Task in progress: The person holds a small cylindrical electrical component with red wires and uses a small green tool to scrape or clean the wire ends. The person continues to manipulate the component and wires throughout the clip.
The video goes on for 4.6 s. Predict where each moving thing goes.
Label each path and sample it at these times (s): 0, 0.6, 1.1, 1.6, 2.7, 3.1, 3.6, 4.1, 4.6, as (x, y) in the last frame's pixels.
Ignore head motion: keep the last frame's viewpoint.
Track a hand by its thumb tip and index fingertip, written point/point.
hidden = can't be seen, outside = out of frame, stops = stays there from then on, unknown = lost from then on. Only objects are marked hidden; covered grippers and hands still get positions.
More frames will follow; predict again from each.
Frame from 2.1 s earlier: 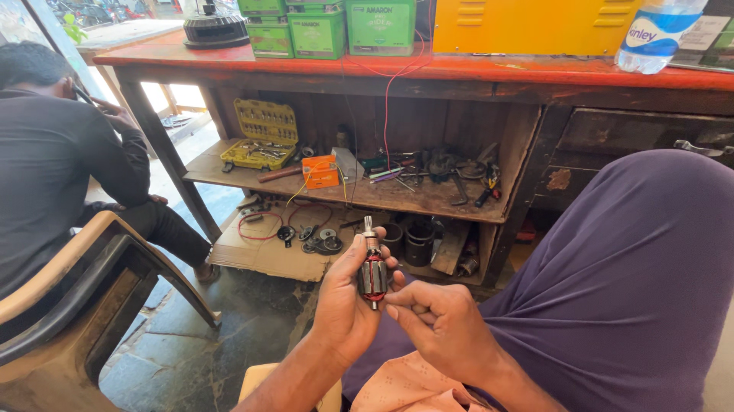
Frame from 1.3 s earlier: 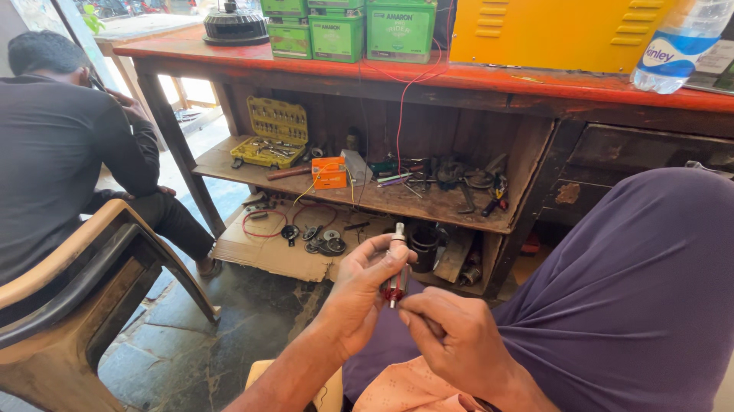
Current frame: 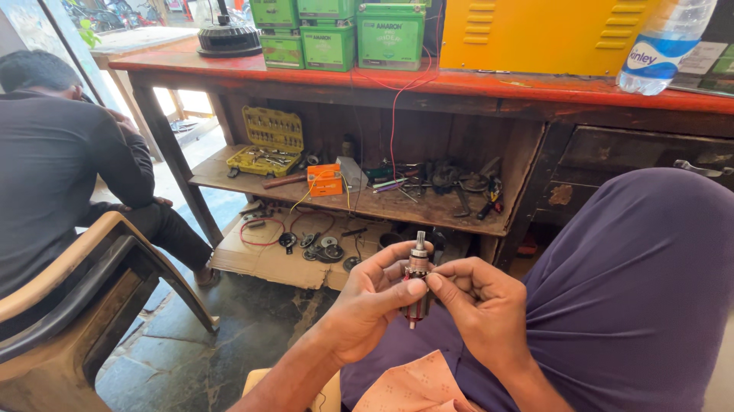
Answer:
small motor armature with red windings: (416, 291) (410, 284) (397, 274) (384, 267) (393, 280) (402, 285) (411, 282) (411, 279) (412, 286)
left hand: (418, 284)/(424, 248) (396, 268)/(416, 237) (381, 250)/(404, 229) (368, 242)/(387, 225) (407, 259)/(390, 243) (415, 261)/(401, 251) (434, 306)/(421, 239) (429, 299)/(428, 248) (407, 280)/(428, 254)
right hand: (435, 279)/(436, 274) (440, 275)/(439, 265) (422, 289)/(419, 277) (406, 301)/(405, 290) (414, 307)/(411, 301) (418, 294)/(423, 282) (430, 285)/(432, 273) (432, 280)/(436, 269) (434, 286)/(431, 275)

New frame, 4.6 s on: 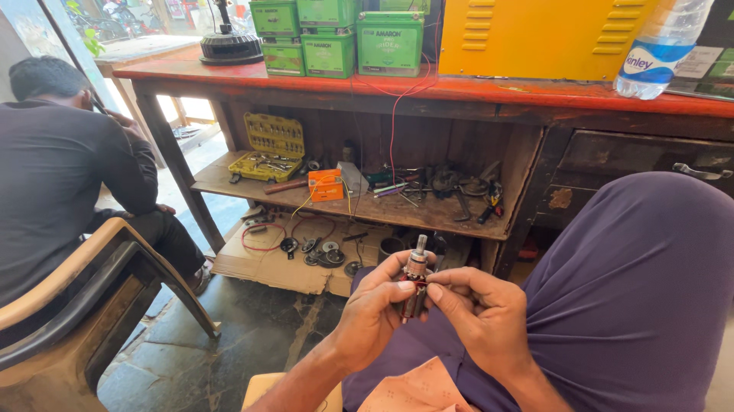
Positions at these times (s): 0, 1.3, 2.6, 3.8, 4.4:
small motor armature with red windings: (413, 291) (401, 302) (395, 292) (393, 292) (375, 278)
left hand: (407, 285)/(428, 259) (388, 291)/(421, 273) (386, 286)/(415, 267) (383, 278)/(411, 265) (365, 264)/(389, 249)
right hand: (434, 291)/(431, 280) (427, 304)/(426, 296) (419, 298)/(426, 276) (433, 287)/(431, 282) (480, 250)/(482, 232)

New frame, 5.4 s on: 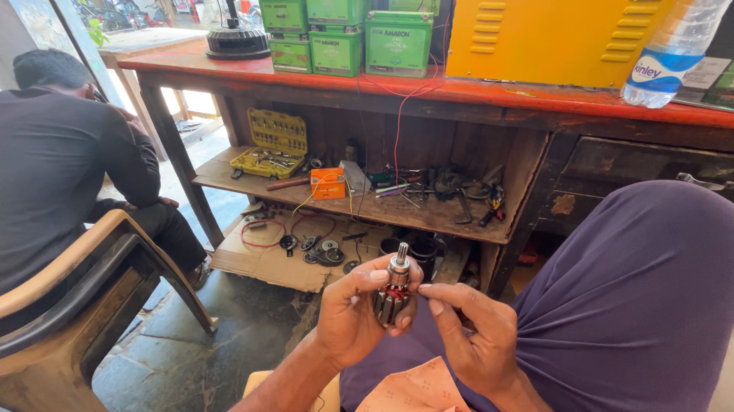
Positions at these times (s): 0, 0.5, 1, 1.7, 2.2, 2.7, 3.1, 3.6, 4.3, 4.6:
small motor armature with red windings: (392, 300) (398, 293) (386, 283) (378, 280) (392, 293) (393, 291) (376, 279) (383, 284) (389, 292) (401, 304)
left hand: (379, 271)/(411, 279) (389, 257)/(420, 260) (370, 248)/(401, 248) (363, 243)/(395, 245) (387, 258)/(409, 255) (383, 257)/(405, 249) (365, 244)/(394, 242) (377, 249)/(392, 245) (409, 268)/(391, 259) (404, 261)/(404, 271)
right hand: (436, 300)/(428, 286) (437, 296)/(428, 286) (411, 313)/(403, 296) (409, 313)/(402, 295) (449, 282)/(444, 269) (446, 285)/(440, 271) (417, 312)/(405, 290) (402, 324)/(400, 317) (402, 329)/(401, 319) (410, 317)/(414, 306)

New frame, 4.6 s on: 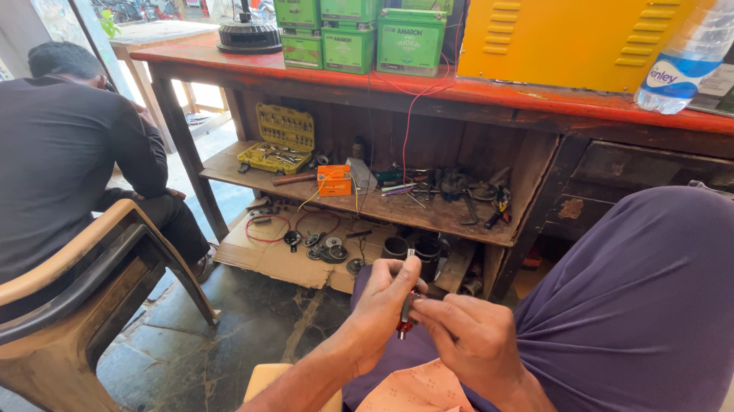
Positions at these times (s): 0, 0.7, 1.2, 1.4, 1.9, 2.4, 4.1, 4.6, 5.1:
small motor armature with red windings: (407, 302) (420, 297) (424, 287) (418, 295) (409, 294) (408, 291) (290, 340) (258, 332) (243, 361)
left hand: (411, 260)/(410, 269) (436, 307)/(430, 270) (434, 290)/(441, 260) (418, 283)/(435, 262) (397, 273)/(432, 261) (399, 288)/(428, 263) (272, 329)/(287, 312) (244, 325)/(246, 311) (239, 357)/(249, 327)
right hand: (416, 316)/(420, 305) (442, 294)/(443, 284) (446, 285)/(449, 276) (442, 289)/(445, 280) (446, 297)/(448, 291) (445, 297)/(450, 294) unknown

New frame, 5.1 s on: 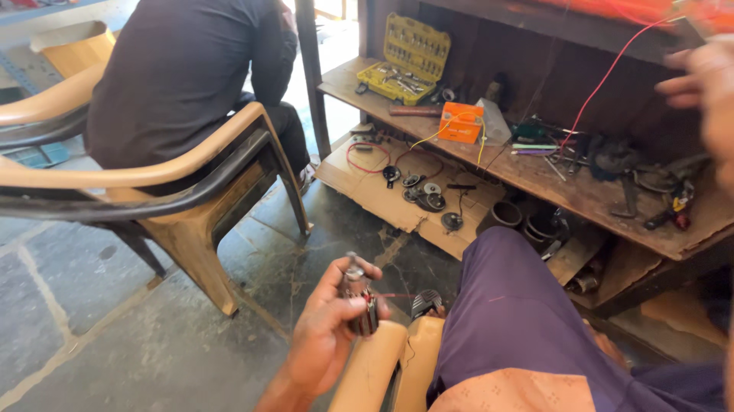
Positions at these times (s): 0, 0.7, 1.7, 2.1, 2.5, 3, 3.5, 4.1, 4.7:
small motor armature with red windings: (360, 306) (374, 318) (360, 325) (360, 331) (361, 331) (358, 326) (376, 347) (383, 343) (374, 342)
small green scraper blade: (688, 32) (397, 289) (404, 309) (442, 249) (414, 275) (414, 309) (434, 298) (442, 308) (432, 322)
left hand: (357, 300)/(369, 272) (376, 335)/(385, 277) (377, 332)/(374, 299) (374, 335)/(372, 304) (374, 338)/(374, 307) (366, 339)/(364, 305) (367, 325)/(396, 310) (377, 337)/(403, 303) (357, 329)/(393, 296)
right hand: (650, 89)/(636, 97) (400, 336)/(398, 308) (401, 321)/(405, 321) (440, 281)/(436, 268) (426, 299)/(410, 281) (411, 327)/(416, 323) (417, 318)/(442, 324) (419, 319)/(453, 331) (407, 328)/(444, 353)

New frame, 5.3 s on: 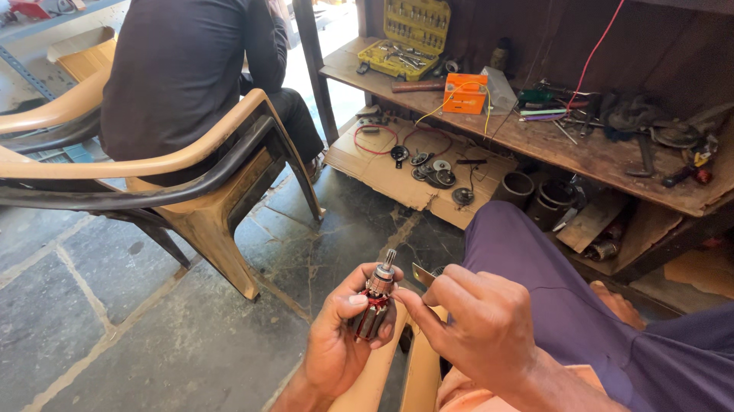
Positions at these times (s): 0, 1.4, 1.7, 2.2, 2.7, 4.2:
small motor armature with red windings: (373, 308) (358, 305) stops
small green scraper blade: (425, 277) (416, 268) (402, 292) (396, 302) stops
left hand: (359, 297)/(393, 275) (364, 313)/(366, 279) stops
right hand: (401, 295)/(438, 307) (412, 284)/(419, 272) (406, 293)/(403, 282) (394, 301)/(393, 296) stops

